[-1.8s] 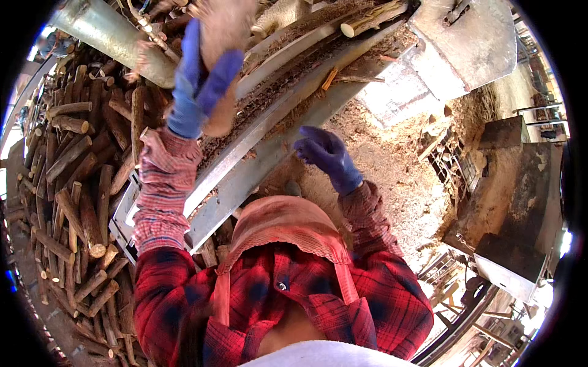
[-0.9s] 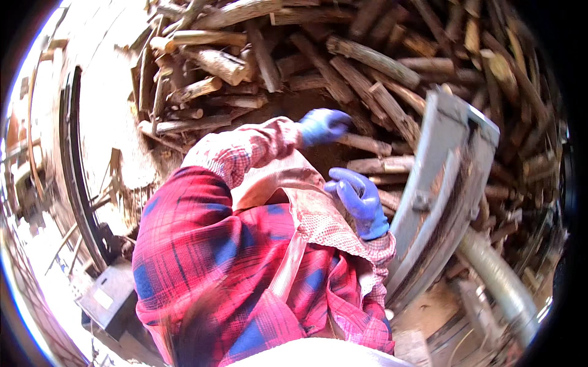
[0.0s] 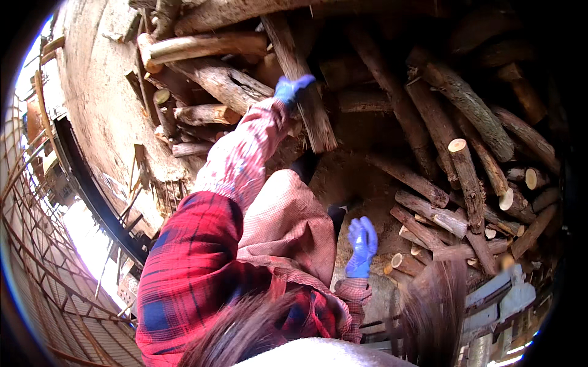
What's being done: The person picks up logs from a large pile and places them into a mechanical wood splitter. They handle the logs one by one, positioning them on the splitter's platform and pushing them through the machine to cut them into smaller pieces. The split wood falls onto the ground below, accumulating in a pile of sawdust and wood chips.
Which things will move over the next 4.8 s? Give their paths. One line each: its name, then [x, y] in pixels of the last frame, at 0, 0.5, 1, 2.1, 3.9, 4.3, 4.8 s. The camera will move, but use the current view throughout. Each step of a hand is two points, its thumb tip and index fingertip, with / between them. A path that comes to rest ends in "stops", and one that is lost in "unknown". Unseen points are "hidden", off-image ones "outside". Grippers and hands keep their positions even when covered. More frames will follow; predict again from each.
long grey-brown log: [299, 78] [488, 320] outside hidden outside hidden hidden
thick pale log: [225, 84] [225, 84] [225, 84] [225, 84] outside [387, 362] outside
left hand: [306, 78]/[293, 80] [418, 262]/[429, 210] [405, 357]/[425, 355] [329, 138]/[322, 124] outside [396, 342]/[402, 347] [493, 137]/[503, 110]
right hand: [361, 227]/[363, 219] [429, 299]/[467, 260] outside [392, 345]/[406, 322] outside [392, 347]/[400, 342] [508, 280]/[521, 269]

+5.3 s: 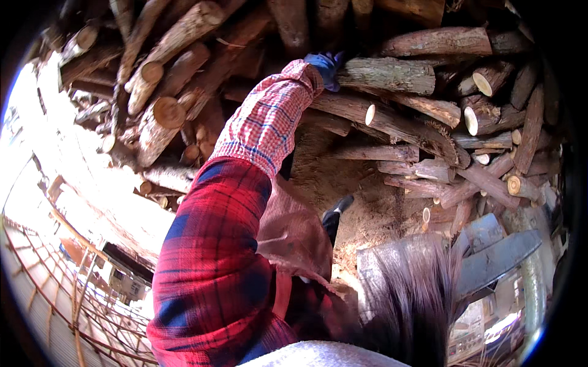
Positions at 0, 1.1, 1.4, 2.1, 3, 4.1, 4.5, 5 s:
rough grey bark log: [381, 75] [476, 309] [462, 304] [427, 296] [418, 316] stops
straight reddish-brown log: [436, 42] hidden hidden hidden [448, 46] hidden [442, 362] [426, 332]
left hand: [334, 88]/[338, 52] outside/[461, 331] [410, 354]/[456, 346] [426, 318]/[434, 322] [405, 94]/[394, 53] unknown
right hand: [442, 292]/[468, 288] [468, 347]/[490, 326] [444, 355]/[461, 345] [402, 340]/[406, 333] [520, 192]/[533, 187] unknown

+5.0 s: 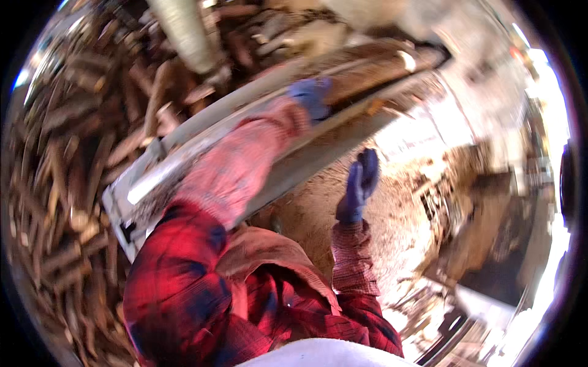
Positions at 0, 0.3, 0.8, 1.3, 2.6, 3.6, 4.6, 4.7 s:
slightly curved brown log: [69, 166] [69, 166] [69, 166] [68, 158] [218, 100] [408, 68] stops
left hand: [336, 112]/[335, 92] [254, 118]/[243, 96] [93, 224]/[91, 222] [79, 193]/[64, 190] [172, 226]/[146, 167] [131, 154]/[119, 137] [81, 181]/[83, 174] [78, 181]/[78, 168]
right hand: [364, 168]/[378, 154] [262, 136]/[273, 109] [128, 175]/[134, 162] [93, 187]/[99, 199] [221, 79]/[207, 56] [146, 124]/[153, 108] [139, 141]/[142, 129] [122, 145]/[120, 131]

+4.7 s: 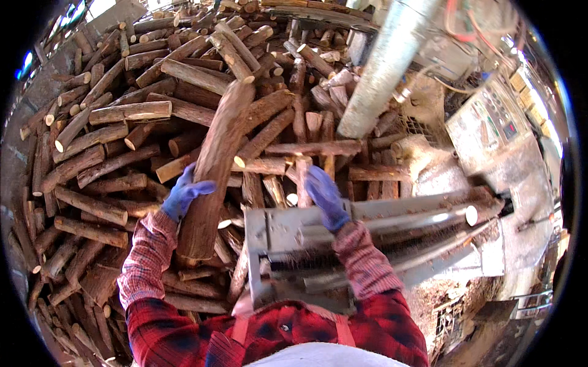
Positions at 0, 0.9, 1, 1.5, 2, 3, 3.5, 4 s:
thick reddish-brown log: [216, 170] [456, 218] [457, 205] [482, 212] [482, 212] [482, 212] [482, 212] hidden
smooth grey-brown log: [205, 172] [205, 172] [205, 172] [205, 172] [221, 163] [371, 217] [470, 209] [470, 221]
left hand: [218, 183]/[209, 162] [436, 242]/[447, 220] [438, 243]/[446, 225] [253, 209]/[235, 186] [206, 194]/[198, 166] [308, 290]/[306, 235] [434, 236]/[449, 209] [365, 224]/[360, 196]
right hand: [313, 189]/[314, 173] [472, 257]/[474, 252] [467, 248]/[469, 241] [294, 196]/[297, 188] [286, 202]/[295, 209] [389, 215]/[366, 197] [478, 260]/[486, 255] [417, 221]/[426, 201]

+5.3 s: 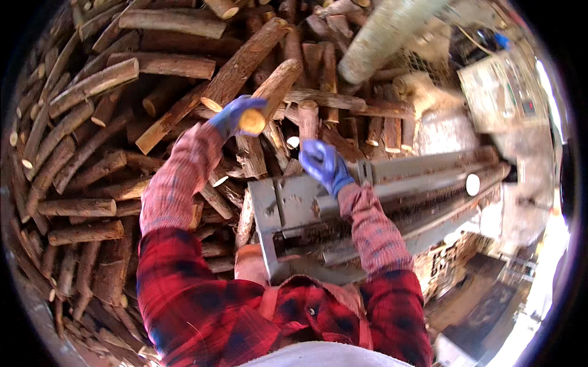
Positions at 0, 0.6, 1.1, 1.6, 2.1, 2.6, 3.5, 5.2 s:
slim brown log with orange end: [271, 95] [452, 151] [454, 182] [480, 184] [480, 184] [480, 184] hidden hidden
partly stripped yellowish log: [172, 119] [172, 119] [172, 119] [172, 119] [193, 108] [228, 186] [457, 198] [487, 191]
left hand: [266, 110]/[266, 102] [429, 230]/[456, 201] [434, 216]/[448, 191] [192, 144]/[175, 124] [181, 141]/[174, 128] [220, 220]/[203, 192] [415, 211]/[425, 193] [314, 145]/[303, 118]
right hand: [305, 158]/[310, 149] [502, 225]/[507, 196] [449, 251]/[462, 241] [311, 158]/[316, 158] [312, 167]/[318, 167] [314, 176]/[292, 161] [450, 229]/[455, 215] [382, 127]/[359, 114]

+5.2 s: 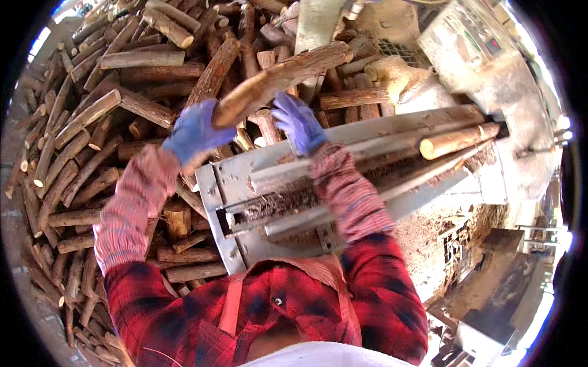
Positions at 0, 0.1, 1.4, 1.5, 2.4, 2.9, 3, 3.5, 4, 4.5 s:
bent brown log with yellow patches: [274, 83] [285, 124] [438, 122] [439, 104] [452, 134] stops
thick rough log with orange end: [213, 72] [213, 72] [213, 72] [213, 72] [213, 72] [210, 89] [209, 90] [208, 87] [215, 88] [215, 88]
slim brown bark log: hidden hidden hidden hidden [240, 76] [240, 76] [240, 76] [240, 76] [251, 86] [243, 78]
left hand: [231, 133]/[221, 113] [263, 194]/[248, 145] [438, 177]/[445, 130] [445, 167]/[461, 120] [204, 135]/[203, 127] [174, 130]/[189, 127] [174, 125]/[189, 122] [210, 45]/[221, 49] [268, 102]/[244, 100] [233, 85]/[239, 84]
right hand: [286, 98]/[278, 96] [328, 108]/[300, 89] [472, 148]/[465, 127] [487, 147]/[488, 128] [291, 122]/[297, 114] [303, 136]/[312, 139] [304, 141]/[312, 142] [299, 135]/[307, 137] [300, 141]/[305, 140] [296, 142]/[305, 141]

